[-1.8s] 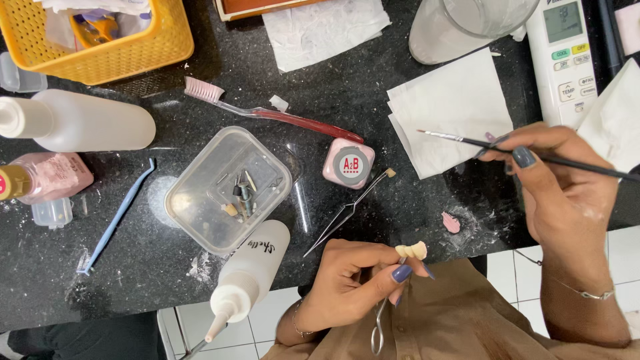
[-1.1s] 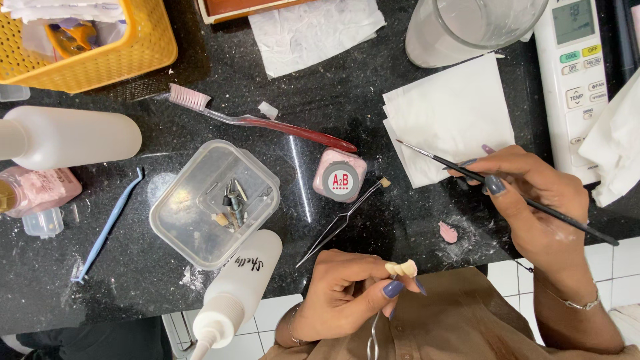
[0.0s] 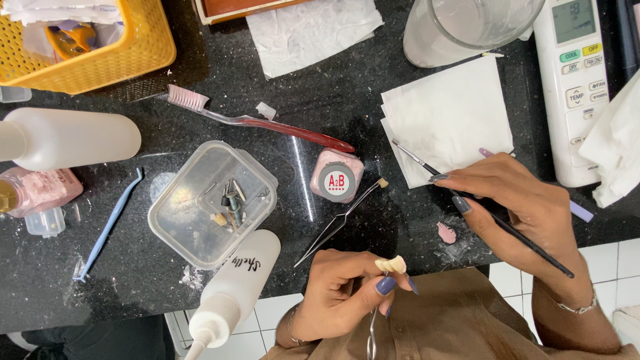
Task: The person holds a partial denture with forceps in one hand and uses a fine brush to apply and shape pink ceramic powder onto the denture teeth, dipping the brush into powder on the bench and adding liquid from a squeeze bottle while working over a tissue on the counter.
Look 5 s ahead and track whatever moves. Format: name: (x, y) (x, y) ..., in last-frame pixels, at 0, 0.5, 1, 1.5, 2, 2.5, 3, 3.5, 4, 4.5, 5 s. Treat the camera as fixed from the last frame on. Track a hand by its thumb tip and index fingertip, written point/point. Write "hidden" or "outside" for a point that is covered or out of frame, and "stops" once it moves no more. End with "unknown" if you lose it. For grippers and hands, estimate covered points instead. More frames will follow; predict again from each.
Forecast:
fine black-handled brush: (484, 210) (501, 211) (504, 213) (536, 247) (519, 290) (511, 293) stops
ivory partial denture: (391, 265) (388, 255) (387, 249) (385, 237) (384, 233) (395, 235) stops
metal forceps: (373, 318) (374, 313) (375, 309) (378, 300) (383, 295) stops
left hand: (387, 277)/(402, 275) (388, 270)/(403, 279) (387, 267)/(405, 274) (387, 256)/(408, 258) (387, 253)/(404, 257) (394, 253)/(402, 262) (393, 255)/(397, 265) (394, 254)/(403, 262) stops
right hand: (463, 202)/(449, 180) (481, 200)/(470, 173) (474, 201)/(472, 178) (501, 229)/(501, 210) (518, 301)/(506, 275) (518, 312)/(490, 285) (511, 311)/(490, 285) (500, 308)/(488, 283) (521, 311)/(494, 283) (502, 305)/(493, 283) (510, 310)/(495, 286)

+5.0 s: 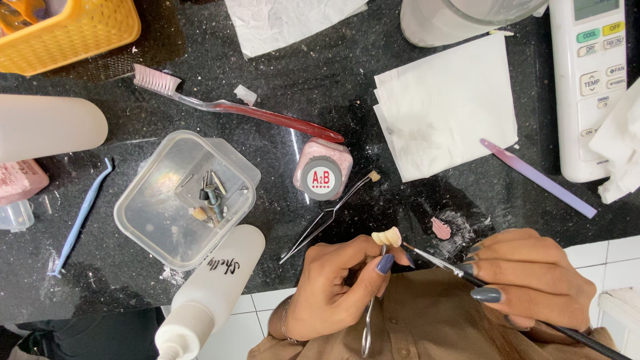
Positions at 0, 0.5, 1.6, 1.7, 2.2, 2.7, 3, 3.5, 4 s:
fine black-handled brush: (512, 302) (511, 303) (512, 305) (513, 302) (515, 301) (513, 302) (513, 297) (515, 299) (532, 299)
right hand: (506, 318)/(491, 289) (516, 322)/(485, 288) (512, 323)/(484, 289) (507, 321)/(488, 291) (522, 328)/(490, 291) (516, 322)/(490, 289) (504, 315)/(485, 282) (503, 314)/(493, 285) (574, 332)/(545, 291)

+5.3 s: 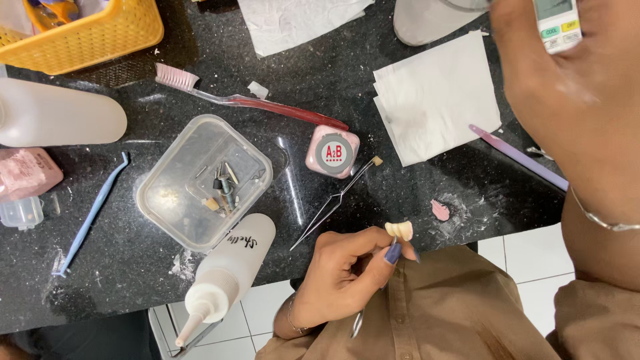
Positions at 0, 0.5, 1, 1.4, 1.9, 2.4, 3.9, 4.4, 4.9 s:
fine black-handled brush: hidden (519, 198) (486, 212) (501, 213) (569, 186) (573, 179) (541, 254) (521, 260) (517, 260)
ivory partial denture: (399, 230) (402, 235) (393, 228) (393, 227) (386, 229) (386, 229) (388, 221) (393, 216) (393, 215)
metal forceps: (362, 310) (372, 299) (374, 292) (375, 290) (378, 287) (381, 286) (380, 282) stops
left hand: (394, 250)/(407, 253) (395, 252)/(406, 253) (391, 244)/(398, 256) (389, 243)/(396, 257) (389, 243)/(403, 242) (390, 242)/(404, 239) (391, 236)/(406, 239) stops
right hand: (524, 31)/(520, 11) (513, 193)/(510, 176) (479, 222)/(469, 204) (491, 216)/(483, 197) (551, 185)/(529, 194) (543, 177)/(525, 189) (538, 261)/(519, 242) (503, 263)/(496, 247) (490, 261)/(492, 246)

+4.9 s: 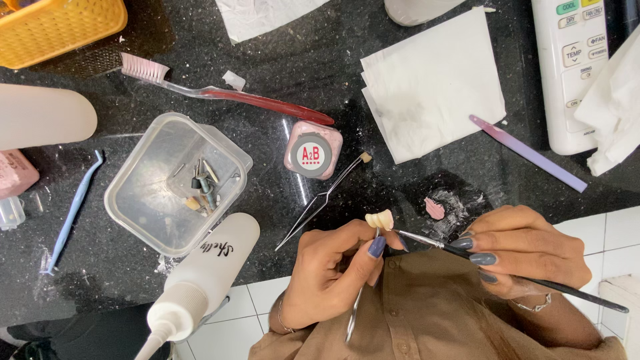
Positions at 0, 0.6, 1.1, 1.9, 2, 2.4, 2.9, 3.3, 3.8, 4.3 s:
fine black-handled brush: (512, 270) (507, 271) (501, 271) (523, 270) (538, 264) (602, 254) (546, 244) (549, 244) (545, 263) (521, 281)
ivory partial denture: (379, 219) (378, 218) (378, 216) (376, 207) (377, 207) (373, 203) (373, 202) (360, 202) (372, 202) (377, 205)
metal forceps: (361, 290) (359, 291) (362, 289) (366, 283) (367, 283) (367, 283) (366, 279) (373, 279) (365, 279) (366, 279)
left hand: (375, 239)/(392, 245) (374, 240)/(392, 244) (375, 238)/(390, 245) (376, 233)/(392, 236) (377, 234)/(394, 236) (377, 230)/(390, 235) (376, 231)/(395, 223) (369, 231)/(390, 203) (372, 231)/(395, 208) (373, 232)/(397, 211)
right hand: (483, 270)/(486, 253) (484, 269)/(492, 256) (477, 263)/(490, 264) (501, 264)/(505, 245) (522, 265)/(514, 241) (567, 246)/(594, 223) (542, 250)/(538, 220) (516, 235)/(532, 220) (555, 276)/(537, 240) (517, 293)/(503, 255)

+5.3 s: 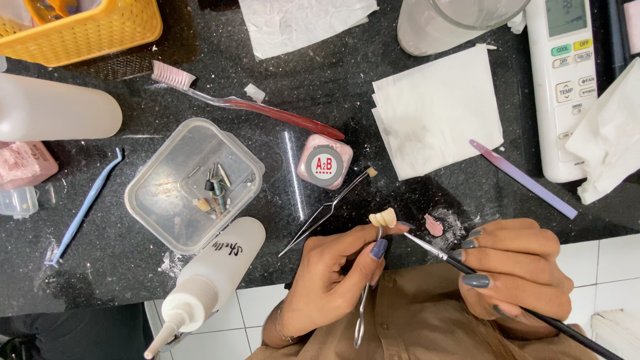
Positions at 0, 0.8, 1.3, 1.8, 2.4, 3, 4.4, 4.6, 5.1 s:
fine black-handled brush: (510, 297) (508, 293) (507, 294) (507, 295) (472, 299) stops
right hand: (498, 302)/(496, 277) (496, 301)/(490, 274) (505, 308)/(495, 278) (501, 311)/(492, 281) (451, 297)/(466, 284) (450, 300)/(464, 281) (451, 297)/(466, 280) (449, 297)/(466, 281) (453, 302)/(468, 282)

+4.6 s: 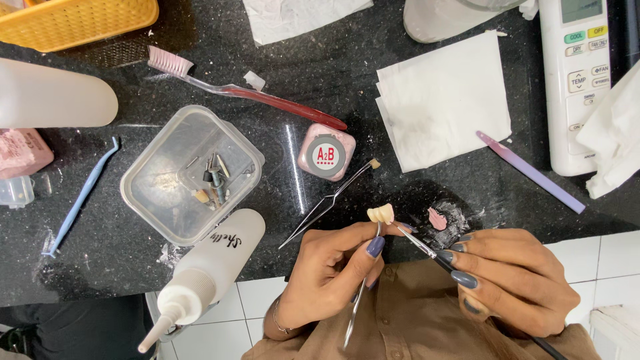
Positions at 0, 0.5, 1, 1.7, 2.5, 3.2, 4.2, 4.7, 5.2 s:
fine black-handled brush: (478, 292) (478, 295) (477, 294) (476, 295) (545, 229) (579, 197) (504, 294) (495, 290) (490, 296)
right hand: (452, 292)/(470, 276) (456, 297)/(472, 277) (457, 299)/(470, 277) (456, 300)/(472, 280) (563, 225)/(547, 218) (538, 193)/(514, 205) (486, 296)/(481, 271) (467, 283)/(472, 268) (465, 293)/(473, 277)

